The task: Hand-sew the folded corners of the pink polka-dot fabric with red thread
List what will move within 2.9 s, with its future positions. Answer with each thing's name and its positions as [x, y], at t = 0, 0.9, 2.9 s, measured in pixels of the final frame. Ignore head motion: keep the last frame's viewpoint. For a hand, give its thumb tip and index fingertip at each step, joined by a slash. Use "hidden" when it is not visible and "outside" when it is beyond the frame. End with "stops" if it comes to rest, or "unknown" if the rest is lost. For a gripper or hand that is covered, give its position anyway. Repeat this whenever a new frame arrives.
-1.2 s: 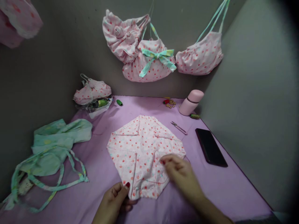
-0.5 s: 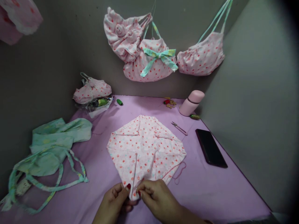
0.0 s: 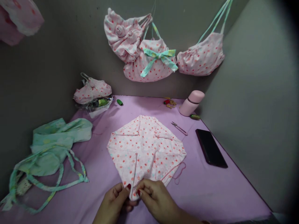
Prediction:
folded pink polka-dot fabric: [145, 154] [145, 155] [145, 147]
needle with red thread: [178, 169] [177, 169] [161, 145]
left hand: [134, 183]/[135, 191] [135, 185]/[135, 194] [117, 135]/[114, 130]
right hand: [138, 191]/[134, 196] [138, 185]/[133, 184] [185, 142]/[182, 140]

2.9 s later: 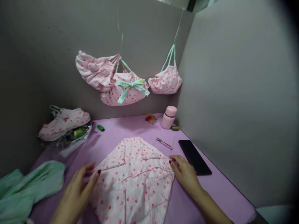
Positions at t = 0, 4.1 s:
folded pink polka-dot fabric: [133, 179] [135, 189]
needle with red thread: [149, 170] outside
left hand: [98, 173]/[94, 167] [137, 210]/[133, 194]
right hand: [171, 160]/[168, 158] [197, 199]/[194, 203]

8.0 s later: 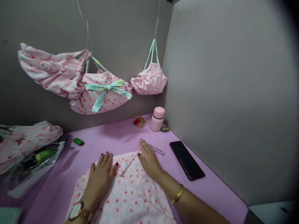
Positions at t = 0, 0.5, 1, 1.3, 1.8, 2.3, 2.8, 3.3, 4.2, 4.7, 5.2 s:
folded pink polka-dot fabric: [124, 190] [127, 207] [120, 219] [119, 221] [119, 219] [120, 221] [121, 217] [120, 214] [122, 219] outside [123, 221]
left hand: [115, 165]/[114, 155] [128, 177]/[128, 162] outside/[123, 222] outside outside outside outside outside outside unknown
right hand: [140, 157]/[138, 145] [143, 180]/[141, 160] outside outside outside outside outside outside outside outside outside

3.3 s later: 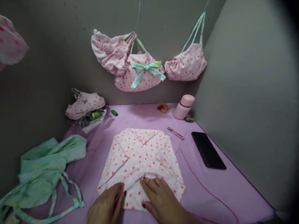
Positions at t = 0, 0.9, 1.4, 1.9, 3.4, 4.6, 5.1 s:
left hand: [122, 195]/[122, 188] [100, 216]/[101, 199] unknown
right hand: [142, 204]/[138, 180] [145, 217]/[139, 182] [143, 223]/[140, 182] outside/[137, 190] [157, 210]/[150, 180] [146, 176]/[144, 178] [145, 176]/[143, 173]

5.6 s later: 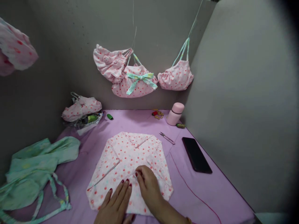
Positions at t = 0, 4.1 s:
folded pink polka-dot fabric: [131, 168] [138, 170]
left hand: [125, 208]/[130, 191] [187, 200]/[176, 175]
right hand: [138, 176]/[134, 174] [194, 182]/[186, 173]

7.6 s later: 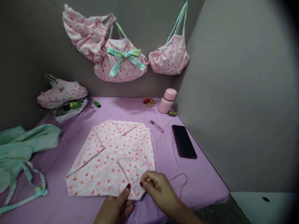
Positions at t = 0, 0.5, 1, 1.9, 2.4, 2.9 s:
right hand: [142, 183]/[142, 189] [141, 186]/[136, 192] [139, 191]/[137, 200] [139, 191]/[135, 200] [140, 190]/[133, 197] [138, 192]/[135, 201]

